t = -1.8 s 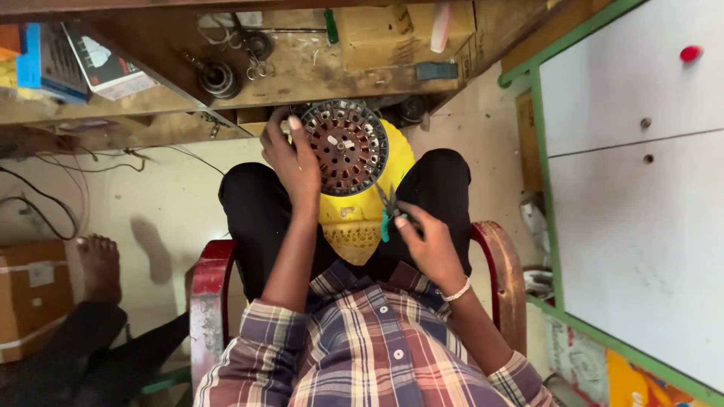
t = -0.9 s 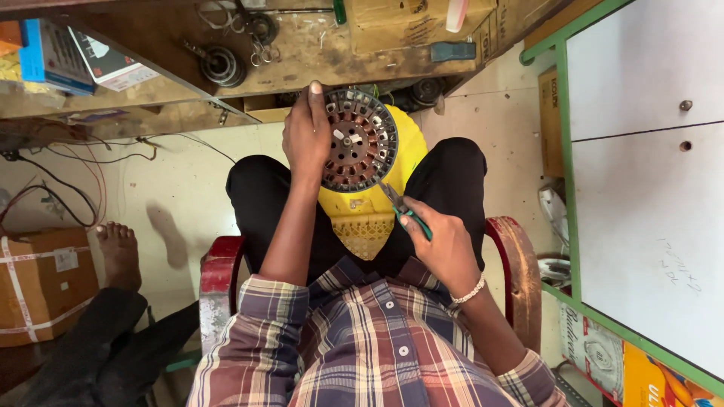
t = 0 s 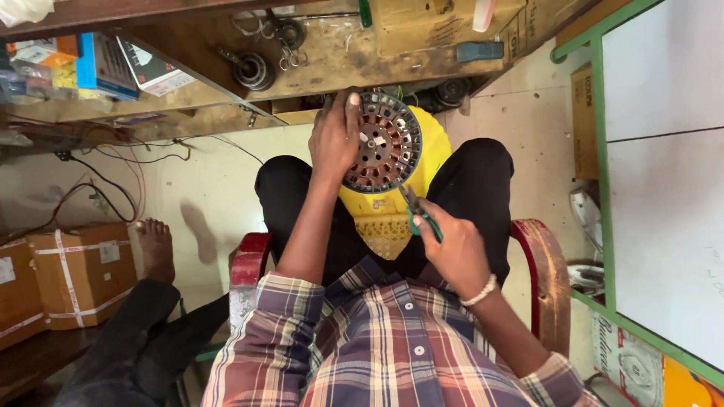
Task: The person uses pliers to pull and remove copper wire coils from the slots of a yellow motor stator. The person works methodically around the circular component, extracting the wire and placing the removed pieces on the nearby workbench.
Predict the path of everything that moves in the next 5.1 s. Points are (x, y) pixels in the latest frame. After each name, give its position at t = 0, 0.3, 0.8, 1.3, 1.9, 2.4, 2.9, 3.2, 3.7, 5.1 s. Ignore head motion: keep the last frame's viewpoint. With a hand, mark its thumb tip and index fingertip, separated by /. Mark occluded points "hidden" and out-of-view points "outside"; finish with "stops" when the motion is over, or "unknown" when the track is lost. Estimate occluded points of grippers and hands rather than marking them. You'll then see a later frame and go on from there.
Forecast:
teal-handled needle-nose pliers: (414, 207) (410, 207) (408, 202) (409, 208) (405, 198) (401, 207) (398, 201) (408, 195) outside (471, 189)
round motor stator with copper coils: (373, 141) (375, 141) (373, 143) (375, 141) (379, 142) (378, 141) (379, 143) (378, 140) (379, 140) (388, 131)
copper wire coil piece: hidden hidden hidden hidden (398, 171) (400, 171) (393, 166) (396, 169) outside hidden
left hand: (353, 97)/(344, 86) (352, 98)/(343, 86) (353, 100)/(350, 90) (365, 99)/(356, 90) (383, 114)/(361, 86) (382, 113)/(355, 79) (381, 117)/(355, 82) (380, 113)/(349, 74) (380, 109)/(361, 88) (388, 119)/(388, 112)
right hand: (415, 220)/(418, 201) (409, 218)/(411, 198) (410, 211)/(412, 192) (406, 223)/(393, 234) (396, 206)/(403, 202) (401, 220)/(376, 208) (387, 218)/(390, 214) (397, 202)/(400, 192) outside (470, 198)/(482, 181)

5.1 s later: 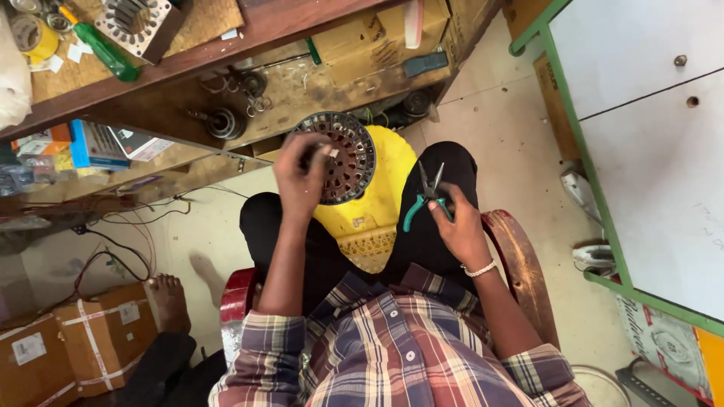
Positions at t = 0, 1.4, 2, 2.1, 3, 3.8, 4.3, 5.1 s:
teal-handled needle-nose pliers: (430, 194) (428, 193) (392, 198) (386, 196) (359, 215) (363, 206) (364, 208) (367, 214)
round motor stator with copper coils: (333, 157) (332, 156) (324, 153) (327, 155) (316, 168) stops
left hand: (330, 146)/(328, 140) (358, 192)/(320, 135) (302, 122)/(254, 96) (280, 119)/(265, 108) (327, 144)/(309, 117) (327, 145)/(311, 118) stops
right hand: (430, 203)/(440, 184) (430, 203)/(440, 183) (403, 204)/(403, 187) (393, 203)/(394, 186) (365, 219)/(363, 202) (373, 219)/(369, 202) (369, 217)/(369, 200) (368, 222)/(358, 233)

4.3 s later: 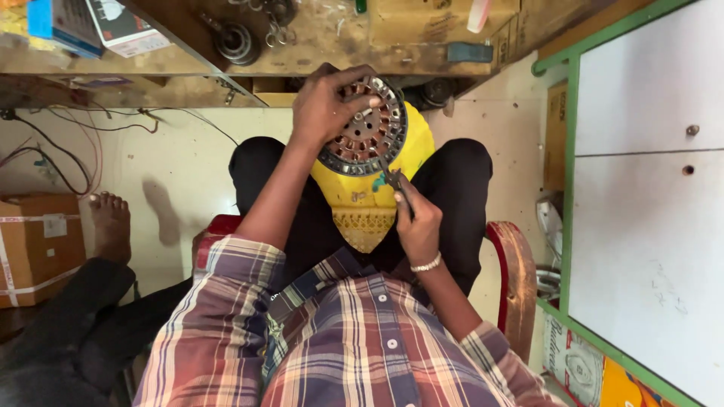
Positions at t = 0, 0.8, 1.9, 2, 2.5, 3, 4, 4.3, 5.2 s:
teal-handled needle-nose pliers: (391, 180) (392, 187) (381, 185) (382, 185) (383, 184) (460, 149) (429, 189) (410, 186) (412, 184)
copper wire coil piece: hidden (387, 148) (383, 146) (385, 143) (379, 145) (457, 104) hidden hidden hidden
left hand: (377, 104)/(369, 69) (378, 105)/(370, 72) (376, 99)/(357, 68) (378, 98)/(360, 66) (377, 100)/(358, 68) (378, 95)/(358, 67) (360, 96)/(354, 69) (354, 96)/(342, 72) (355, 99)/(343, 71)
right hand: (395, 190)/(399, 173) (392, 195)/(377, 204) (376, 195)/(360, 194) (380, 194)/(364, 195) (373, 201)/(374, 191) (446, 159)/(447, 156) (433, 202)/(436, 180) (412, 199)/(419, 179) (410, 192)/(415, 172)

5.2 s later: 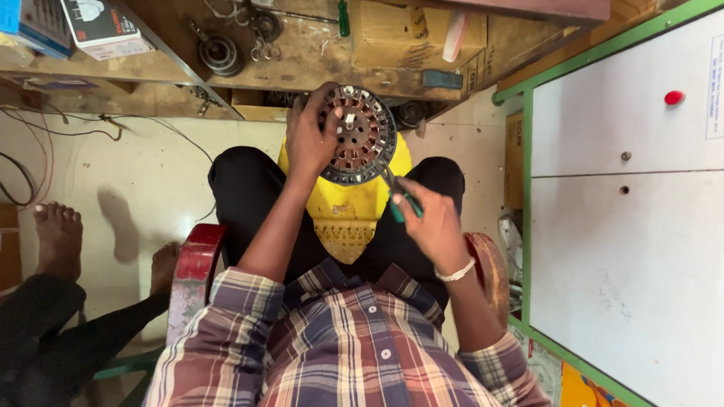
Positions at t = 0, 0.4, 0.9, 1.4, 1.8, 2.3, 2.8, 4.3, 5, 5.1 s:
teal-handled needle-nose pliers: (397, 190) (396, 184) (383, 192) (389, 196) (383, 196) (385, 196) (374, 194) (393, 182) (476, 53) (455, 121)
left hand: (342, 107)/(331, 80) (341, 114)/(333, 84) (344, 103)/(338, 74) (349, 109)/(345, 80) (346, 108)/(342, 81) (346, 109)/(343, 80) (348, 108)/(342, 81) (347, 107)/(337, 81) (347, 102)/(335, 74) (344, 108)/(326, 87)
right hand: (395, 197)/(399, 179) (402, 198)/(403, 184) (382, 198)/(387, 176) (380, 202)/(388, 181) (378, 197)/(387, 178) (373, 212)/(366, 222) (365, 196)/(374, 193) (382, 190)/(388, 186) (481, 69)/(485, 46) (461, 142)/(462, 120)

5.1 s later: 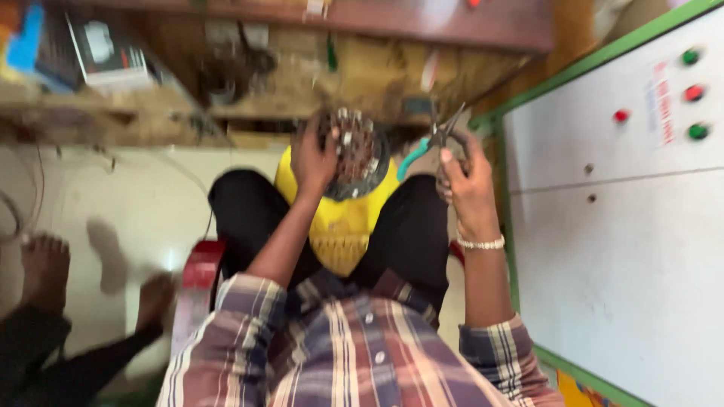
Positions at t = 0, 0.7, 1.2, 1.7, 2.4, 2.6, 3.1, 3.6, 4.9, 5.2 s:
teal-handled needle-nose pliers: (437, 138) (377, 217) (376, 216) (378, 213) (376, 219) (372, 222) (361, 233) (365, 220) (372, 221) (348, 224)
round motor stator with copper coils: (345, 153) (340, 165) (342, 163) (345, 163) (346, 164) (345, 165) (348, 169) (352, 165) stops
copper wire coil piece: hidden hidden hidden hidden hidden hidden (364, 195) (361, 194) (371, 188) (338, 199)
left hand: (336, 130)/(319, 111) (319, 116)/(322, 115) (334, 124)/(338, 114) (352, 140)/(345, 117) (353, 140)/(349, 117) stops
right hand: (443, 156)/(443, 137) (377, 225)/(381, 209) (380, 228)/(381, 209) (385, 229)/(384, 215) (373, 220)/(378, 201) (361, 231)/(381, 204) (362, 239)/(354, 244) (355, 225)/(364, 220) (377, 228)/(368, 237) (349, 230)/(360, 211)

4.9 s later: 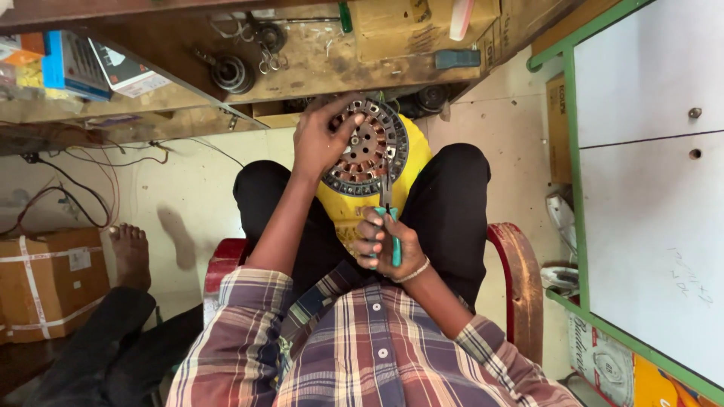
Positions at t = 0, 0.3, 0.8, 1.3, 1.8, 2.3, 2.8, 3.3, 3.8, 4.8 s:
teal-handled needle-nose pliers: (385, 207) (364, 208) (463, 90) (455, 111) (399, 203) (388, 206) (392, 197) (391, 208) (389, 210) (380, 208)
round motor stator with copper coils: (361, 145) (362, 142) (356, 146) (355, 152) (353, 141) (343, 149) (347, 146) stops
copper wire coil piece: (381, 171) (351, 182) (458, 23) hidden hidden hidden hidden hidden hidden hidden
left hand: (362, 118)/(356, 92) (362, 118)/(356, 95) (354, 110)/(350, 89) (355, 119)/(345, 104) (320, 113)/(317, 94) (328, 95)/(327, 95) (335, 94)/(332, 100) (343, 100)/(335, 101) stops
right hand: (390, 214)/(381, 224) (366, 214)/(376, 193) (442, 98)/(464, 108) (465, 126)/(463, 104) (403, 213)/(410, 193) (390, 218)/(392, 195) (395, 216)/(397, 195) (393, 222)/(395, 200) (378, 222)/(394, 209) (367, 223)/(366, 211)

